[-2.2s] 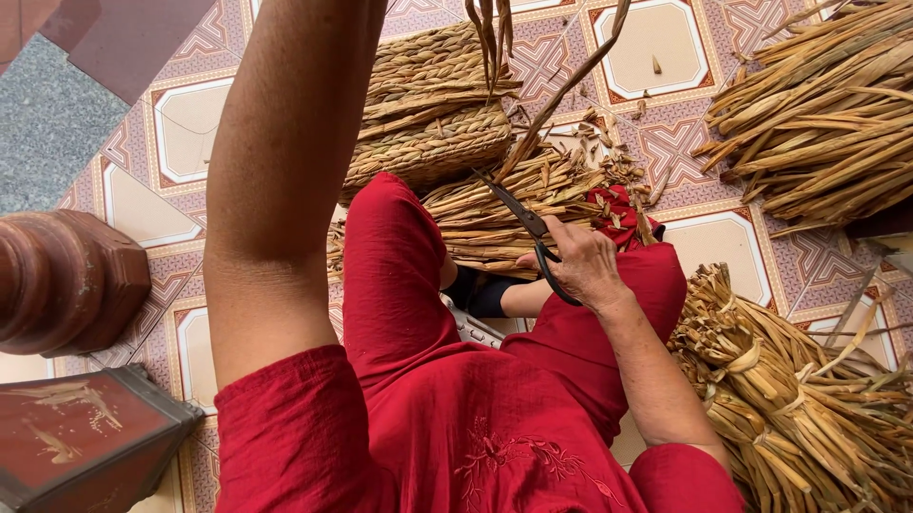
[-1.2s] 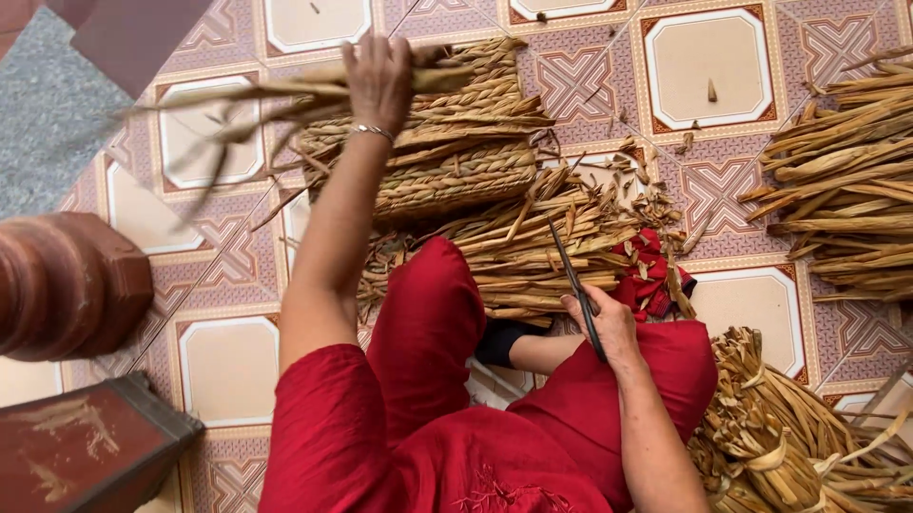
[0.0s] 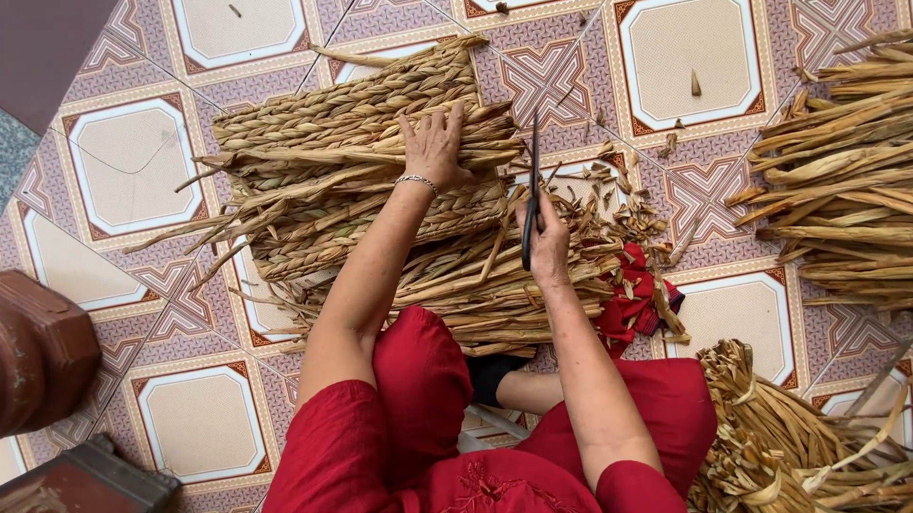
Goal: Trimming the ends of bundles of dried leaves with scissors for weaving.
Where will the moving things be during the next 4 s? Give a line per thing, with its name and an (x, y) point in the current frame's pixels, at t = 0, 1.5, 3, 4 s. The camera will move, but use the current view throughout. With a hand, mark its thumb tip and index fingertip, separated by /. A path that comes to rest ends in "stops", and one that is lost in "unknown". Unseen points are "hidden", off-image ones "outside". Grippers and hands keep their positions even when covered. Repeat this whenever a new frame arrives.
large black scissors: (534, 192) (673, 264) (666, 284) (639, 274)
left hand: (474, 188)/(456, 100) (500, 257)/(491, 250) (523, 319)/(521, 316) (562, 325)/(561, 324)
right hand: (519, 207)/(530, 189) (632, 285)/(650, 262) (624, 310)/(647, 278) (590, 295)/(624, 269)

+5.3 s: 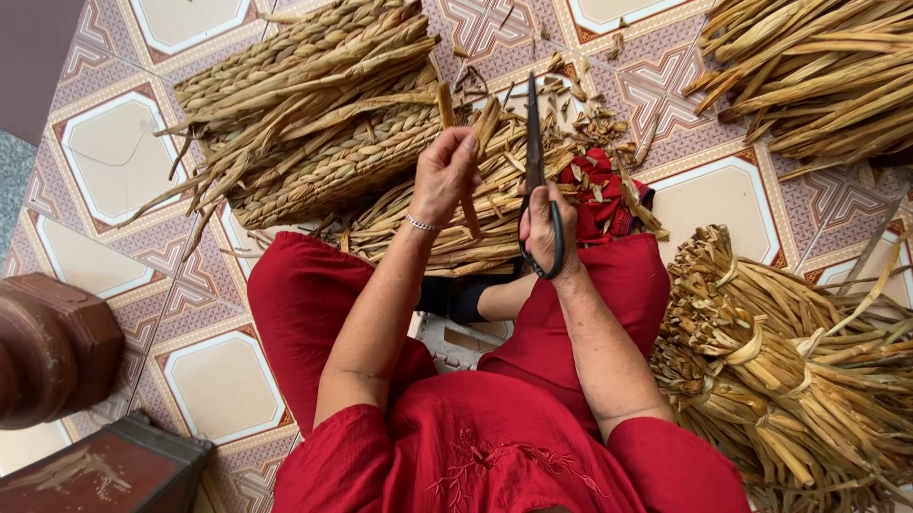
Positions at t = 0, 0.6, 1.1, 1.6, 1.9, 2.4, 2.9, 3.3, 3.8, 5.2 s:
large black scissors: (535, 171) (592, 160) (515, 187) (510, 188) (555, 166) (601, 152) (562, 148) (525, 160) (577, 166) (578, 172)
bundle of dried leaves with aligned ends: (459, 164) (447, 186) (463, 173) (461, 175) (451, 158) (488, 142) (488, 119) (474, 139) (440, 170) (471, 197)
left hand: (473, 141)/(479, 133) (469, 192)/(464, 180) (481, 164)/(481, 164) (490, 174)/(489, 171) (465, 152)/(469, 144) (502, 152)/(503, 144) (519, 120)/(519, 118) (504, 130)/(505, 129) (468, 151)/(469, 148) (503, 194)/(498, 174)
right hand: (540, 190)/(521, 190) (614, 166)/(568, 166) (527, 198)/(507, 200) (518, 204)/(501, 206) (559, 179)/(529, 187) (618, 164)/(572, 167) (576, 160)/(544, 165) (529, 175)/(519, 168) (584, 180)/(556, 181) (539, 199)/(563, 169)

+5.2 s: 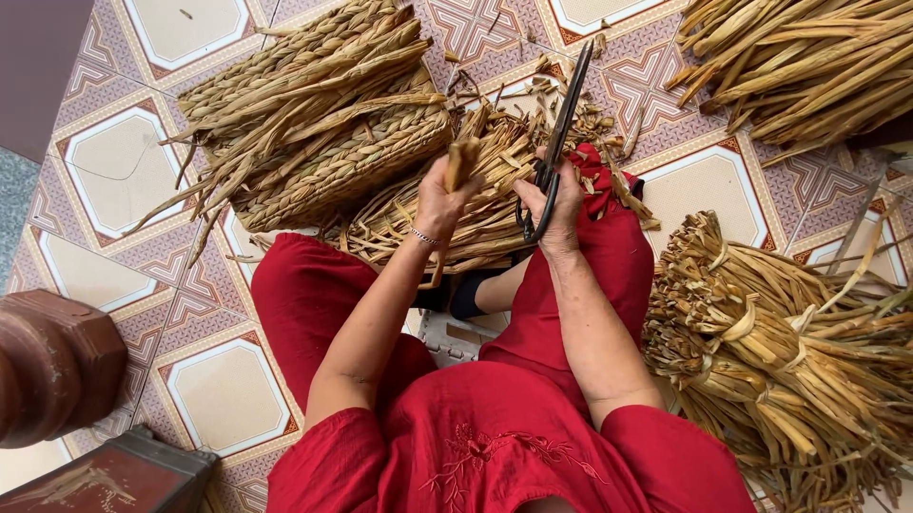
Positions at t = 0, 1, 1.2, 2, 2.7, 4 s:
large black scissors: (553, 154) (597, 134) (601, 134) (591, 137) (554, 140) (544, 148)
bundle of dried leaves with aligned ends: (454, 185) (462, 177) (480, 160) (478, 170) (476, 178) (460, 154)
left hand: (484, 181)/(478, 161) (469, 181)/(474, 175) (492, 161)/(486, 158) (510, 180)/(509, 158) (505, 175)/(502, 165) (489, 145)/(489, 135)
right hand: (518, 182)/(539, 152) (567, 147)/(583, 133) (571, 148)/(587, 133) (559, 151)/(580, 134) (528, 164)/(545, 135) (518, 165)/(535, 152)

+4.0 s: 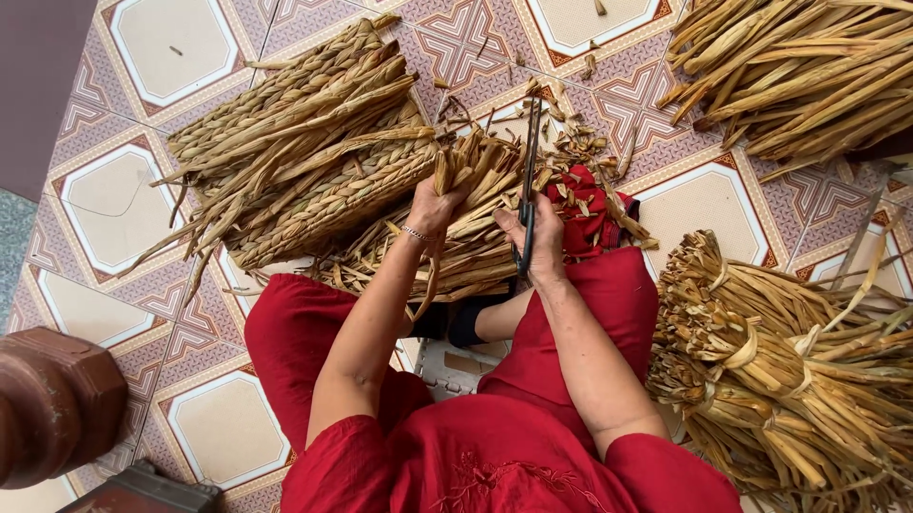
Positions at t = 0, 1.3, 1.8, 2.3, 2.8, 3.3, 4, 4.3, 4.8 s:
large black scissors: (526, 192) (491, 222) (484, 229) (483, 230) (541, 200) (462, 211) (454, 216) (457, 214) (461, 245)
bundle of dried leaves with aligned ends: (442, 197) (428, 212) (436, 211) (437, 211) (406, 202) (400, 231) (401, 232) (386, 235) (388, 232)
left hand: (471, 187)/(471, 176) (450, 202)/(450, 190) (455, 200)/(451, 178) (455, 196)/(459, 188) (433, 190)/(425, 177) (423, 212)/(419, 209) (418, 213)/(419, 211) (403, 214)/(402, 211) (411, 217)/(406, 211)
right hand: (500, 212)/(518, 195) (495, 235)/(490, 218) (479, 244)/(484, 228) (480, 244)/(479, 237) (545, 201)/(522, 214) (437, 230)/(456, 215) (431, 248)/(442, 220) (460, 232)/(448, 222) (463, 266)/(459, 249)

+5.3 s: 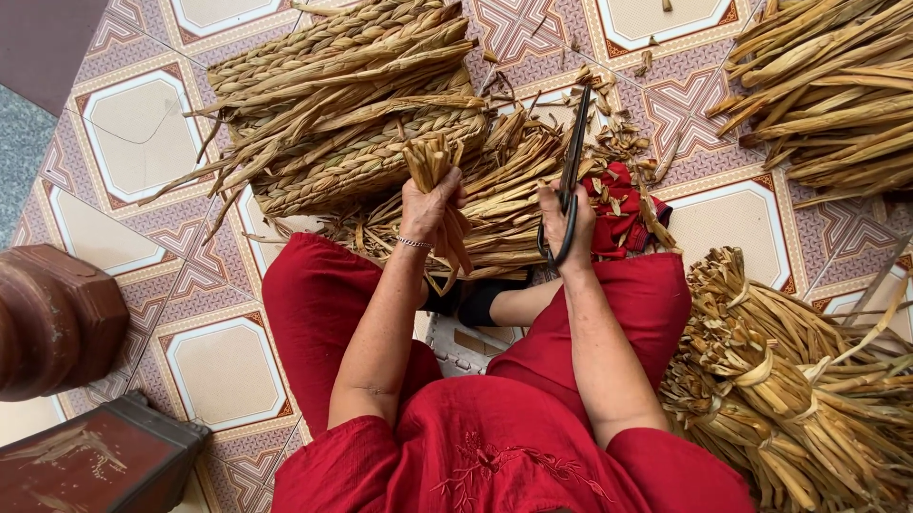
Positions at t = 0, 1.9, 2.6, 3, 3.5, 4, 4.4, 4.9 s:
large black scissors: (568, 178) hidden (640, 161) (614, 152) (580, 158) (551, 167) (533, 165) (517, 172)
bundle of dried leaves with aligned ends: (437, 192) (441, 191) (502, 160) (488, 181) (484, 193) (484, 193) (481, 182) (476, 183)
left hand: (457, 170)/(456, 173) (465, 170)/(461, 171) (508, 169)/(503, 159) (509, 187)/(515, 174) (511, 198)/(515, 176) (512, 193)/(512, 172) (511, 179)/(510, 165) (503, 177)/(502, 167)

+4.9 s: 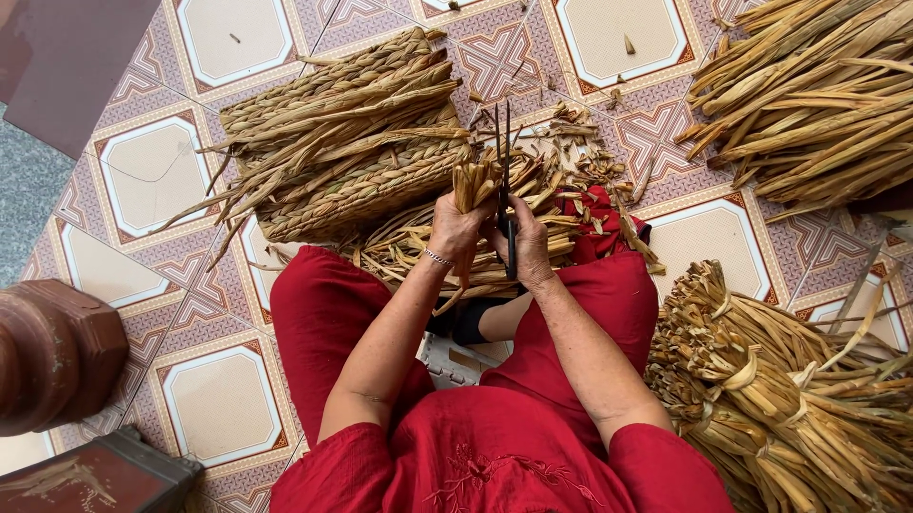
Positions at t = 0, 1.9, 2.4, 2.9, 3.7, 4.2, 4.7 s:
large black scissors: (505, 197) (504, 254) (520, 218) (536, 227) (527, 210) (530, 243) (534, 225)
bundle of dried leaves with aligned ends: (468, 207) hidden hidden outside outside outside (329, 14)
right hand: (488, 226)/(498, 197) (527, 281)/(494, 252) (559, 240)/(493, 217) (552, 243)/(510, 230) (547, 213)/(508, 213) (555, 265)/(511, 236) (546, 240)/(509, 233)

